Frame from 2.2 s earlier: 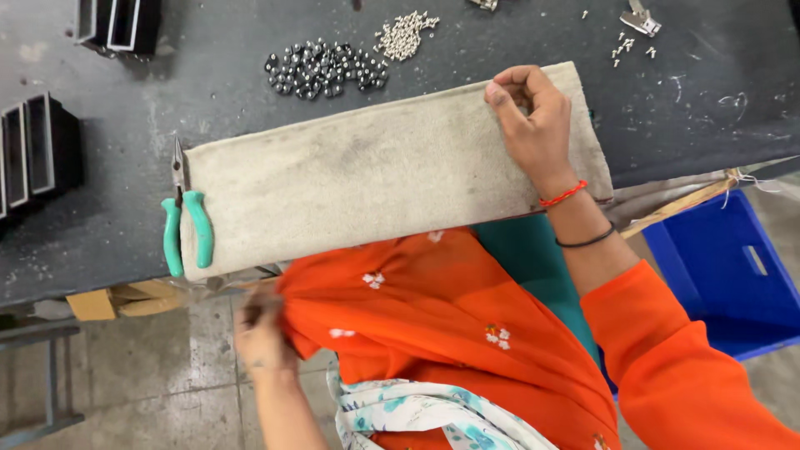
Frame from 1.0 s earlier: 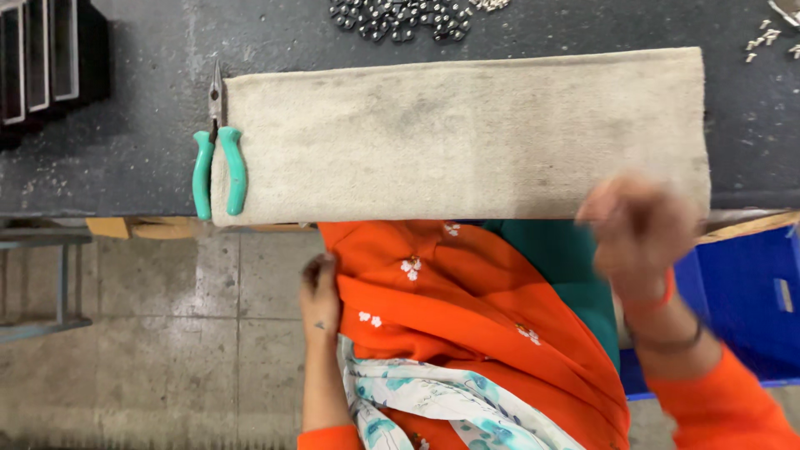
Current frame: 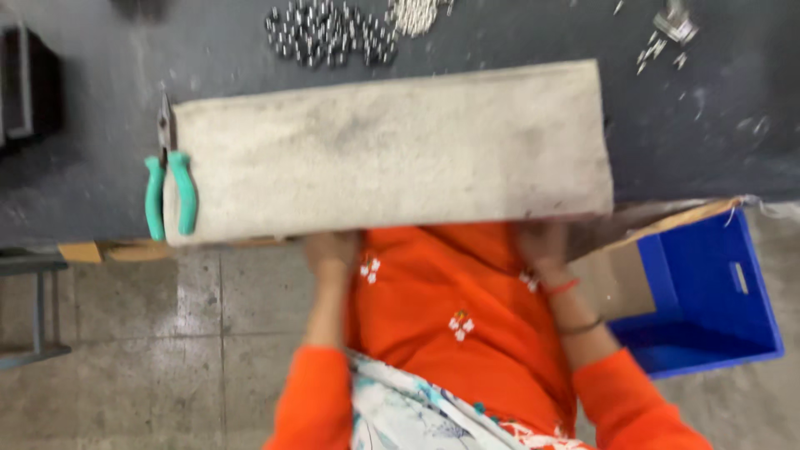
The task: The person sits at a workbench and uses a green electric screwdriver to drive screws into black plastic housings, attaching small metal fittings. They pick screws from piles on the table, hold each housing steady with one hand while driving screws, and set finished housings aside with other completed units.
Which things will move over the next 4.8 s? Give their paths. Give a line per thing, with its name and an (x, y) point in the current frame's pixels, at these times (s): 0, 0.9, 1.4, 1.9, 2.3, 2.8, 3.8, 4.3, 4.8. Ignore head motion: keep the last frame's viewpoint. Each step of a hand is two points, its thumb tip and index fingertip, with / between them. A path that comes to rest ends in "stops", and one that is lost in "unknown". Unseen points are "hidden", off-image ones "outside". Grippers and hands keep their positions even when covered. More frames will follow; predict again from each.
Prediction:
black plastic housing: hidden outside outside outside outside (744, 132) (392, 138) stops
left hand: (360, 212)/(344, 200) (417, 234)/(397, 210) unknown
right hand: (485, 219)/(503, 183) (499, 245)/(499, 245) (490, 277)/(502, 264) outside outside (798, 159)/(788, 156) (526, 145)/(515, 118) unknown

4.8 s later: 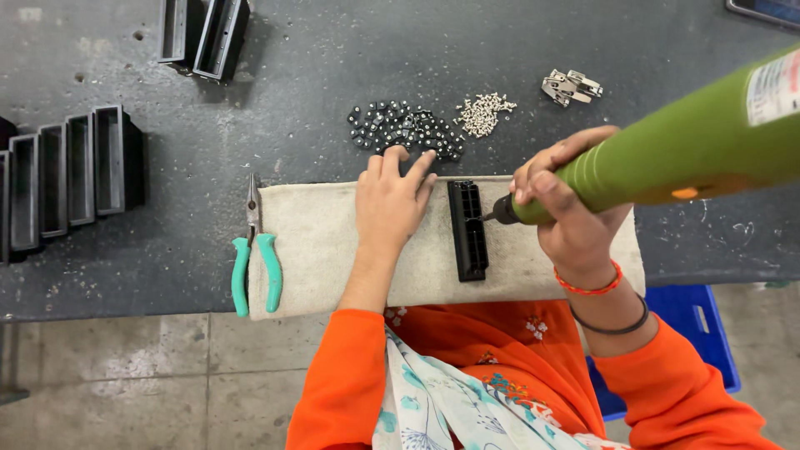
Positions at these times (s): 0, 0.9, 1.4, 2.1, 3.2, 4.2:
green electric screwdriver: (669, 153) (636, 157) (661, 141) (639, 131) (707, 140) (662, 126)
small dark screw: hidden hidden (411, 165) (412, 161) (477, 215) (477, 215)
left hand: (430, 177)/(428, 155) (419, 178)/(421, 168) (411, 169)/(409, 158) (411, 168)/(409, 155) (467, 231)/(473, 219) (469, 230)/(469, 214)
right hand: (540, 172)/(565, 160) (534, 180)/(556, 170) (528, 173)/(551, 161) (497, 175)/(521, 157) (537, 168)/(563, 159) (507, 177)/(533, 156)

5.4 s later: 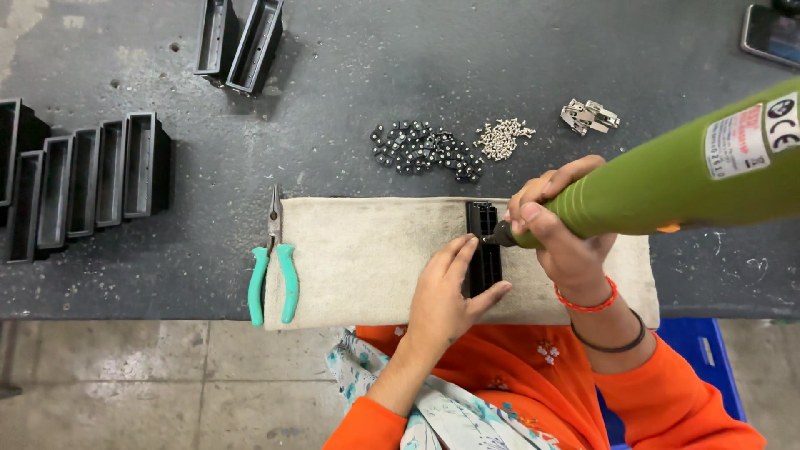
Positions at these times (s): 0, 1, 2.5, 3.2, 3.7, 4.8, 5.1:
green electric screwdriver: (669, 177) outside outside (798, 234) outside stops
black plastic housing: (482, 250) (453, 261) (509, 262) (508, 257) (505, 255) (506, 249) (505, 248)
small metal clip: hidden hidden hidden hidden hidden (613, 125) (574, 207)
left hand: (505, 285)/(472, 238) (449, 271)/(435, 241) (505, 258)/(495, 237) (509, 253)/(501, 233) (530, 255)/(496, 223) (514, 250)/(493, 224) (515, 249)/(492, 223)
right hand: (531, 204)/(557, 189) (588, 206)/(606, 208) (680, 280)/(699, 247) (633, 239)/(663, 219) (735, 137)/(687, 112) (623, 112)/(626, 102) (596, 200)/(584, 191)

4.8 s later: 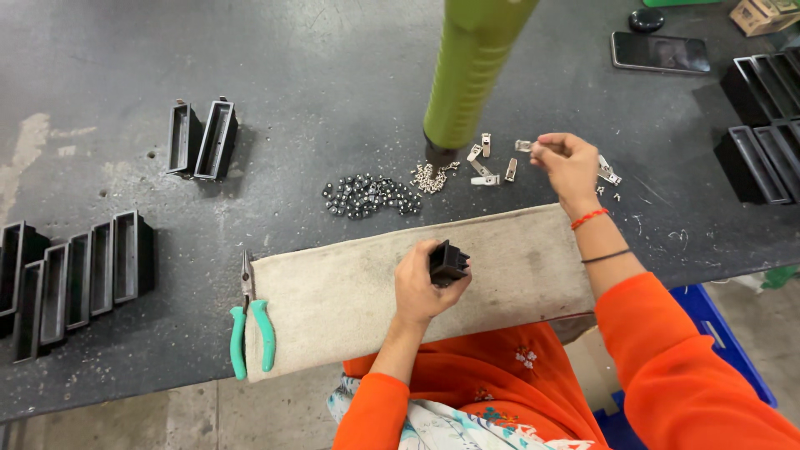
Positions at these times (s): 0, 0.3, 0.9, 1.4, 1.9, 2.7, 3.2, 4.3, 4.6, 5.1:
black plastic housing: (448, 264) (446, 264) (446, 270) (441, 277) (439, 276) (434, 281) (434, 268) (433, 271) (438, 272) (445, 267)
small metal clip: (525, 146) (516, 219) (508, 249) (458, 270) (450, 274) (439, 278) (437, 264) (439, 267) (441, 270) (445, 258)
tiny silver screw: hidden hidden hidden hidden hidden hidden hidden (458, 259) (437, 263) (443, 265)
left hand: (467, 266)/(442, 246) (468, 265)/(441, 246) (464, 279)/(438, 250) (463, 286)/(439, 258) (465, 289)/(439, 246) (454, 282)/(437, 245) (463, 260)/(438, 236) (465, 272)/(437, 237) stops
right hand: (528, 135)/(529, 127) (532, 210)/(520, 204) (499, 256)/(506, 241) (468, 292)/(469, 266) (462, 292)/(462, 271) (450, 294)/(452, 273) (461, 188)/(458, 181) (466, 259)/(461, 246) (453, 271)/(442, 260) (461, 273)/(450, 261)

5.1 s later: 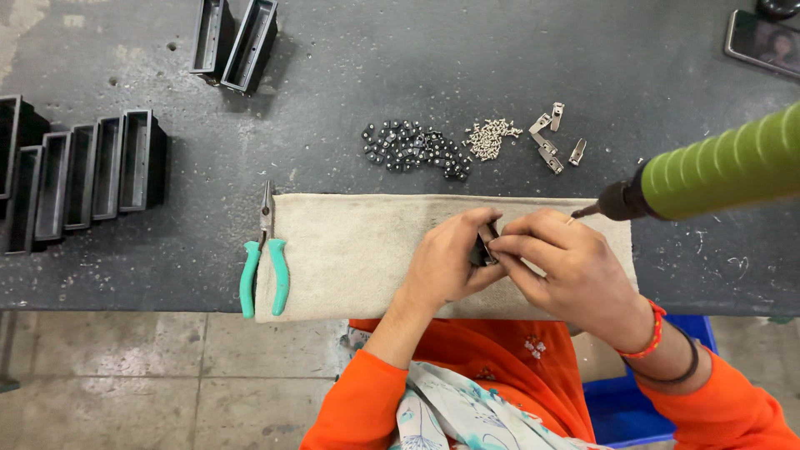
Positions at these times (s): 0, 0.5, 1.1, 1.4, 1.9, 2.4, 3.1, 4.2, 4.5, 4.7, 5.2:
green electric screwdriver: (712, 169) (712, 169) (712, 169) (714, 79) (706, 210) (694, 209) (670, 209) outside stops
black plastic housing: (484, 246) (484, 245) (486, 241) (486, 240) (484, 238) (487, 236) (491, 239) (499, 214) (517, 244) (516, 244) (496, 307)
small metal clip: (489, 238) (490, 237) (489, 236) (492, 235) (490, 233) (494, 231) (499, 234) (505, 191) (522, 222) (519, 223) (502, 303)
left hand: (507, 260)/(493, 210) (508, 258)/(495, 207) (517, 246)/(494, 204) (519, 246)/(501, 202) (519, 243)/(498, 201) (519, 243)/(498, 199) (523, 246)/(502, 205) (525, 222)/(485, 156) (537, 258)/(500, 170) (529, 260)/(505, 175) (529, 303)/(513, 272)
right hand: (506, 259)/(499, 244) (505, 262)/(501, 245) (596, 135)/(610, 115) (632, 91)/(670, 61) (640, 203)/(680, 177) (618, 206)/(658, 175) (603, 213)/(643, 176) (692, 156)/(750, 115) (548, 246)/(546, 228) (536, 247)/(537, 236) (515, 262)/(485, 257)

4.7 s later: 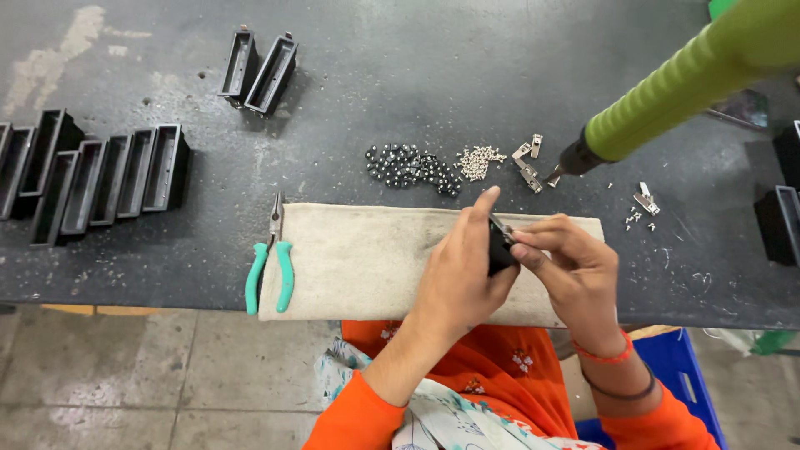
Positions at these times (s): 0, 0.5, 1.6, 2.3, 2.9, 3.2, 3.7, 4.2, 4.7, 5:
green electric screwdriver: (681, 81) (681, 81) (706, 132) (663, 158) (672, 134) (663, 111) stops
black plastic housing: (500, 247) (484, 311) (464, 249) (466, 255) (469, 252) (460, 257) stops
small metal clip: (502, 229) (489, 306) hidden hidden hidden hidden hidden hidden hidden hidden
small metal clip: (532, 180) (532, 180) (532, 180) (532, 180) (527, 181) (525, 182) (521, 183) (488, 258) (469, 255) (464, 256)
left hand: (511, 262)/(490, 184) (513, 302)/(497, 269) (476, 265)/(463, 230) (477, 271)/(464, 233) (494, 260)/(476, 225) (482, 259)/(462, 235) (474, 264)/(456, 239) (475, 272)/(463, 240) (474, 273)/(468, 239) (478, 271)/(448, 210)
right hand: (518, 252)/(518, 242) (501, 273)/(474, 269) (572, 179)/(592, 162) (550, 206)/(564, 191) (531, 211)/(543, 181) (610, 158)/(591, 144) (520, 186)/(529, 179) (496, 274)/(505, 255) (479, 276)/(491, 259) (474, 275)/(487, 258)

